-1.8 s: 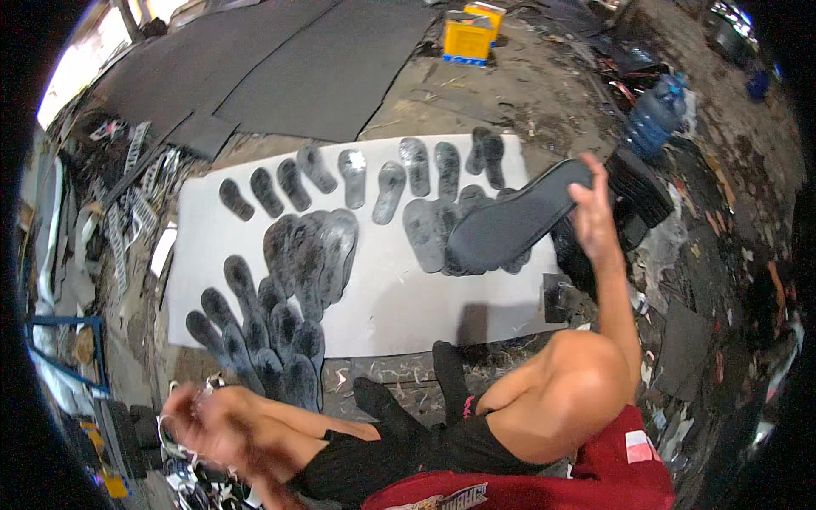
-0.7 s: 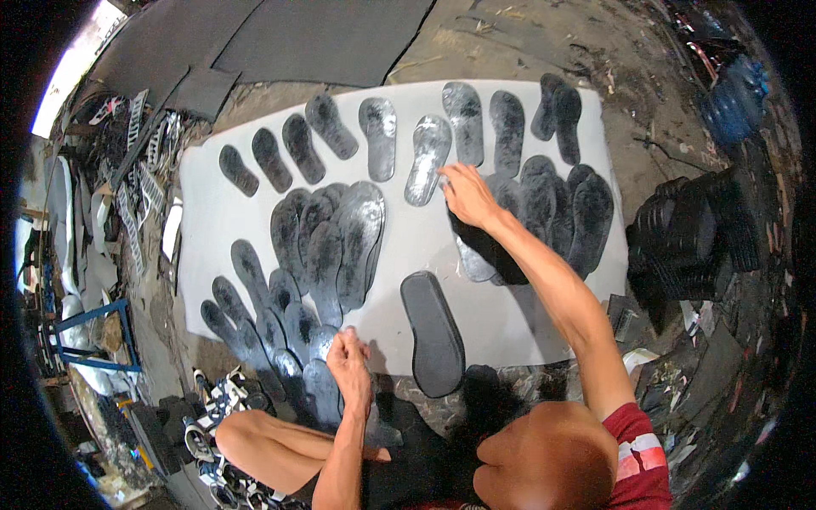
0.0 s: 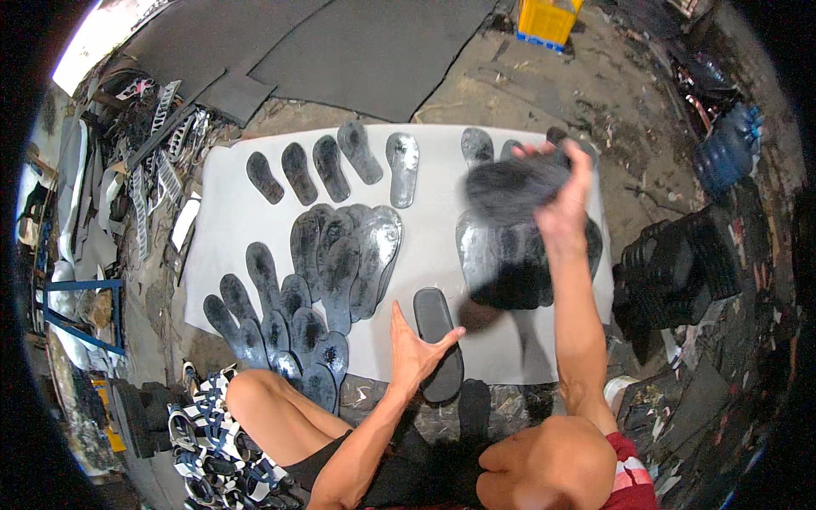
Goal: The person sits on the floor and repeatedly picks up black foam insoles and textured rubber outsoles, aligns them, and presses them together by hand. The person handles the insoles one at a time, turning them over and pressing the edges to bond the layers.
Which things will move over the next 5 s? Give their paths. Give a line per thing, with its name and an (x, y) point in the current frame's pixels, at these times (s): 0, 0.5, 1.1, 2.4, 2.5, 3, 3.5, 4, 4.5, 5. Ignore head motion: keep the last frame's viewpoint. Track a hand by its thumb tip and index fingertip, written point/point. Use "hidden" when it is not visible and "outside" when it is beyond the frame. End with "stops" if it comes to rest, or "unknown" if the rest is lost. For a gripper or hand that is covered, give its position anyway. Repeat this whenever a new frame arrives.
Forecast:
black foam insole: (439, 344) (428, 322) (309, 469) (352, 503) (351, 503) (353, 497) (356, 491) (368, 482) (388, 440) (457, 476)
textured black rubber outsole: (514, 187) (668, 240) (535, 409) (401, 454) (400, 455) (402, 451) (398, 451) (401, 446) (406, 437) (475, 481)
left hand: (460, 334)/(391, 304) (453, 323)/(396, 295) (245, 406)/(262, 350) (301, 464)/(347, 388) (304, 464)/(346, 388) (311, 465)/(350, 385) (338, 454)/(365, 407) (375, 428)/(376, 394) (268, 482)/(304, 447) (440, 459)/(492, 487)
right hand: (565, 143)/(542, 138) (686, 272)/(684, 243) (572, 383)/(514, 371) (397, 496)/(400, 477) (395, 498)/(399, 476) (395, 491)/(397, 466) (395, 488)/(390, 462) (393, 484)/(394, 446) (498, 432)/(494, 412) (520, 456)/(528, 438)

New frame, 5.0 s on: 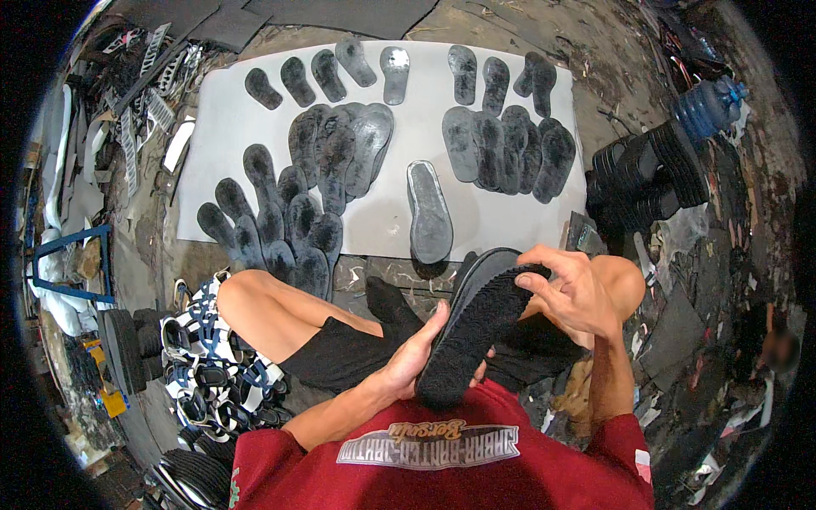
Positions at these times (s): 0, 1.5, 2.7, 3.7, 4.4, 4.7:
black foam insole: (459, 312) (475, 310) (478, 278) hidden hidden hidden
textured black rubber outsole: (474, 331) (487, 330) (463, 326) (412, 260) (432, 181) (425, 186)
left hand: (440, 301)/(492, 338) (453, 329)/(497, 362) (445, 299)/(498, 261) (368, 236)/(378, 240) (402, 216)/(411, 217) (380, 221)/(384, 222)
right hand: (518, 282)/(522, 270) (522, 283)/(536, 271) (498, 288)/(525, 257) (447, 193)/(430, 222) (472, 221)/(459, 226) (461, 223)/(450, 235)

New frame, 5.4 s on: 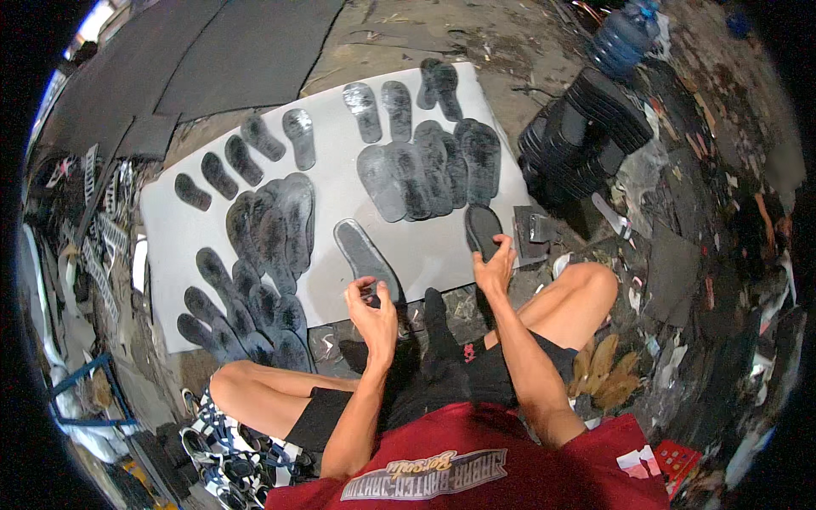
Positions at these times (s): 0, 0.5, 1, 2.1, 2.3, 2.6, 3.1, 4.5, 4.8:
black foam insole: (483, 232) (458, 266) stops
black foam insole: (365, 258) (365, 258) (365, 258) (365, 258) (365, 258) (365, 258) (360, 250) (318, 366) (320, 365)
textured black rubber outsole: (363, 112) (363, 112) (363, 112) (386, 271) (408, 267) (460, 295) (462, 286) (356, 328) (357, 326)
left hand: (380, 284)/(371, 282) (340, 306)/(332, 305) (318, 311)/(346, 318) (394, 314)/(334, 267) (435, 325)/(351, 269) (374, 260)/(323, 250) (382, 249)/(338, 248) (254, 360)/(275, 271) (255, 358)/(279, 269)
right hand: (471, 257)/(493, 237) (358, 270)/(374, 230) (367, 147)/(387, 129) (398, 306)/(368, 192) (425, 283)/(379, 254) (473, 263)/(435, 266) (473, 266)/(441, 271) (362, 390)/(343, 354) (364, 386)/(346, 350)

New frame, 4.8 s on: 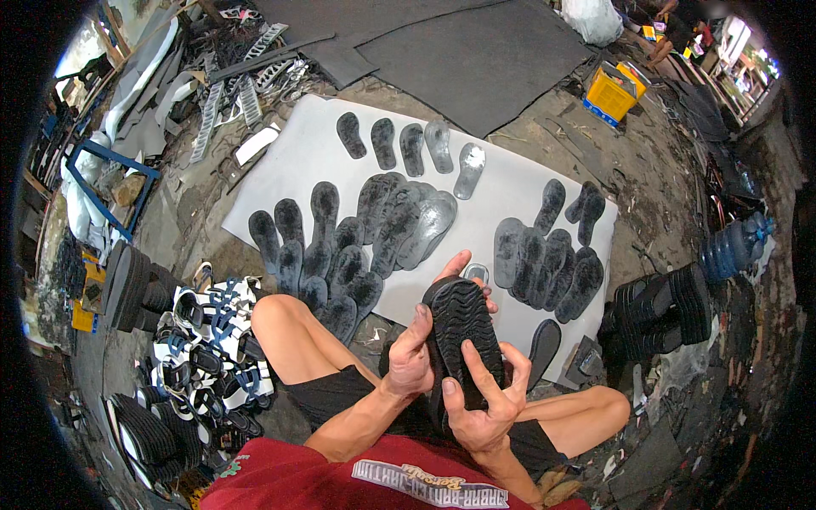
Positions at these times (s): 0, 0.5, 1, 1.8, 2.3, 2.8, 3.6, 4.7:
black foam insole: (433, 344) (433, 339) (434, 341) (507, 333) (500, 364) (495, 373) (494, 350) hidden
textured black rubber outsole: (462, 338) (464, 339) (452, 336) (487, 364) (490, 395) (483, 399) (452, 402) (444, 346)
left hand: (416, 302)/(460, 257) (423, 301)/(467, 263) (424, 284)/(457, 271) (425, 308)/(480, 323) (478, 355)/(516, 393) (471, 388)/(500, 406) (470, 344)/(503, 346) (453, 298)/(444, 325)
right hand: (445, 383)/(465, 347) (444, 380)/(464, 342) (445, 376)/(460, 333) (563, 343)/(559, 341) (554, 356)/(560, 354) (536, 365)/(547, 360) (494, 376)/(515, 359) (486, 307)/(475, 324)

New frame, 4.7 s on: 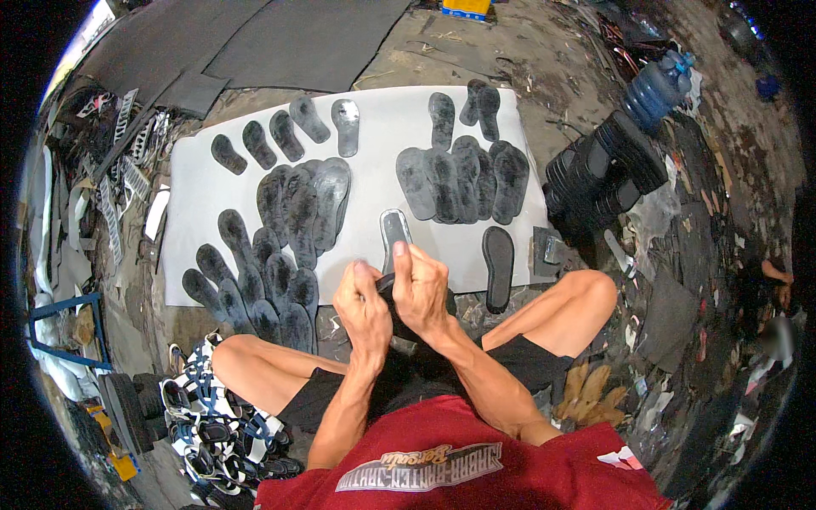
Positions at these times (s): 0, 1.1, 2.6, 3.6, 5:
black foam insole: (394, 232) (394, 232) (394, 232) (394, 232) (380, 246)
textured black rubber outsole: (393, 306) (386, 242) hidden hidden hidden
textured black rubber outsole: (441, 121) (441, 121) (441, 121) (446, 278) (487, 280)
left hand: (360, 262)/(369, 290) (359, 280)/(370, 273) (361, 297)/(355, 298) (449, 296)/(420, 283) (388, 226)/(352, 224)
right hand: (396, 255)/(399, 275) (416, 261)/(414, 286) (429, 146)/(449, 129) (472, 278)/(444, 265) (504, 261)/(474, 261)

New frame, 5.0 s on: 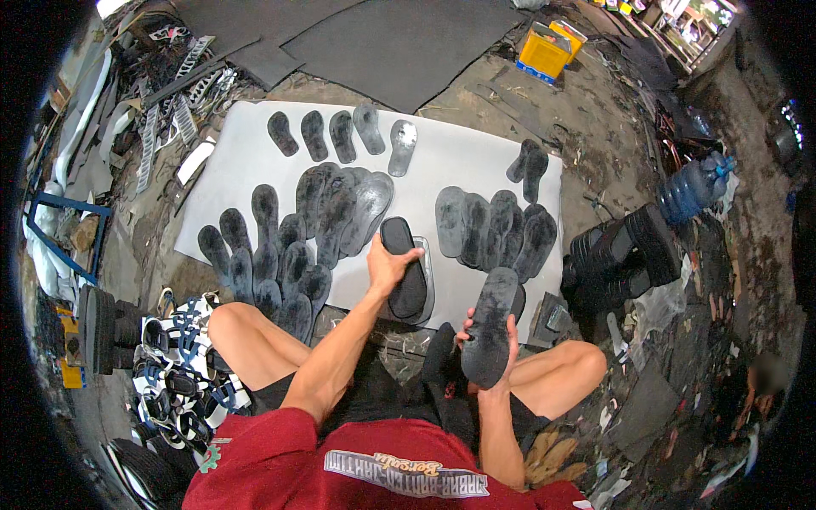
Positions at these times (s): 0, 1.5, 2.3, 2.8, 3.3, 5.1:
black foam insole: (403, 268) (361, 331) (365, 331) (441, 295) (451, 334) (414, 329)
textured black rubber outsole: (490, 328) (405, 314) (397, 320) (449, 326) (461, 359) (414, 385)
left hand: (414, 251)/(381, 239) (335, 291)/(371, 238) (356, 277)/(361, 250) (355, 303)/(414, 301) (423, 339)/(466, 374) (399, 323)/(439, 319)
right hand: (512, 314)/(485, 307) (381, 357)/(395, 320) (390, 357)/(407, 308) (520, 304)/(517, 296) (506, 311)/(512, 307) (443, 347)/(451, 338)

